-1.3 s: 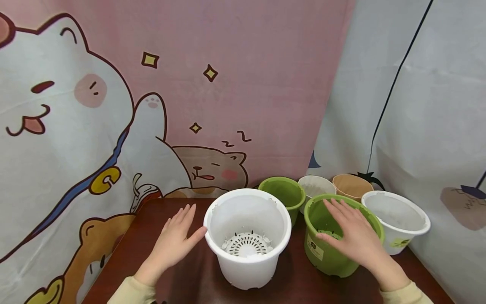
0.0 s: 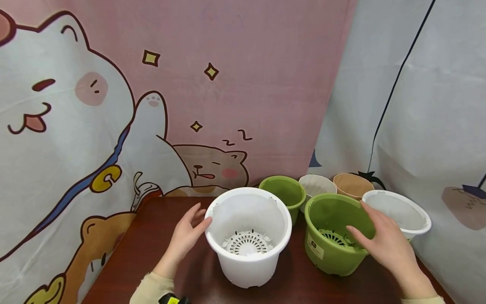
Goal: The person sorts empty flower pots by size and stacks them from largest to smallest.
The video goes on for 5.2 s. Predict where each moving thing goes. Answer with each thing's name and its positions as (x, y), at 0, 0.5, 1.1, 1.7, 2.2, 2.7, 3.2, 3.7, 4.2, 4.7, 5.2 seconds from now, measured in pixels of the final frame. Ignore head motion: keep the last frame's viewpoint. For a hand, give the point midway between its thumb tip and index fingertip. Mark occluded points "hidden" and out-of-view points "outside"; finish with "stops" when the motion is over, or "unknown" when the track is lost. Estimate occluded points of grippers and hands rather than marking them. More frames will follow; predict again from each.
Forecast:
larger green flower pot: (342, 234) (342, 234) (342, 234) (342, 234) (342, 234) (342, 234) (342, 234) (341, 235) (344, 237) (348, 232) (351, 221)
right hand: (361, 213) (369, 214) (375, 216) (380, 217) (382, 217) (382, 221) (381, 223) (382, 223) (386, 225) (391, 219) (395, 211)

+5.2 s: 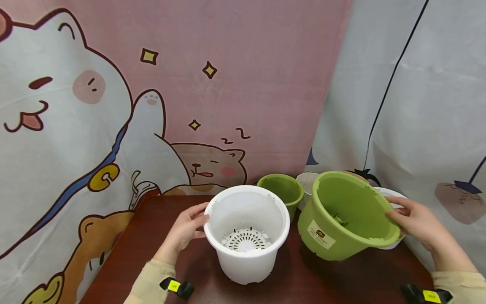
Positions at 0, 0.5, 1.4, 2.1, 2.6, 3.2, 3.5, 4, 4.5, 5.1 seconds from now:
larger green flower pot: (348, 217) (348, 203) (338, 182) (304, 173) (282, 180) (266, 196) (259, 203) (254, 212) (250, 217) (248, 220)
right hand: (390, 207) (397, 192) (384, 171) (347, 158) (322, 160) (302, 173) (294, 178) (287, 185) (281, 188) (278, 191)

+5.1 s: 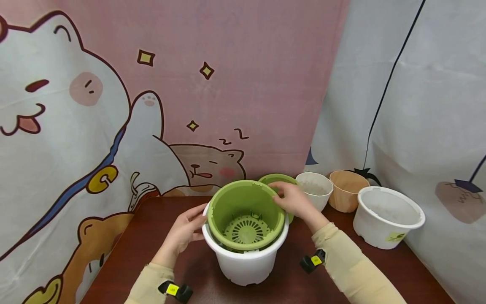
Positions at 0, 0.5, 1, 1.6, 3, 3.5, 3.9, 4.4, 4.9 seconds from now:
right hand: (276, 191) (275, 193) (275, 193) (275, 194) (278, 193) (288, 192) (295, 196) (302, 201) (316, 204)

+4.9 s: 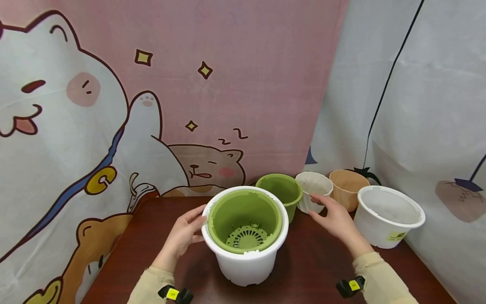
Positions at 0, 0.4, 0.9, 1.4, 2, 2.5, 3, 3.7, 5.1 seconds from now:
smaller green flower pot: (279, 196) (279, 196) (279, 196) (279, 196) (279, 196) (279, 196) (280, 196) (281, 198) (299, 213)
right hand: (316, 204) (313, 202) (298, 200) (289, 203) (286, 205) (288, 206) (289, 207) (292, 210) (313, 210)

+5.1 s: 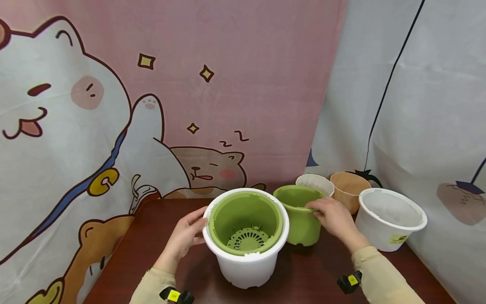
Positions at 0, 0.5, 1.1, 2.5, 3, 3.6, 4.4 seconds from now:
smaller green flower pot: (299, 215) (306, 207) (311, 195) (301, 170) (286, 171) (264, 180) (251, 194)
right hand: (314, 212) (322, 204) (330, 194) (326, 176) (314, 175) (292, 187) (278, 199)

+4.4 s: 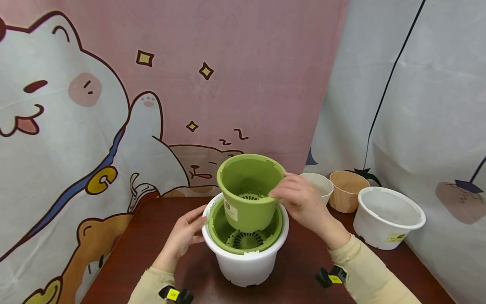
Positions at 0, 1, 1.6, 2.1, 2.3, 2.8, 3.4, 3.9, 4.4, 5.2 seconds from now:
smaller green flower pot: (251, 193) (244, 209) (243, 214) (243, 217) (243, 218) (243, 218) (243, 219) (243, 219) (243, 221) (245, 223)
right hand: (278, 198) (271, 214) (268, 220) (266, 222) (267, 223) (265, 225) (264, 234) (266, 235) stops

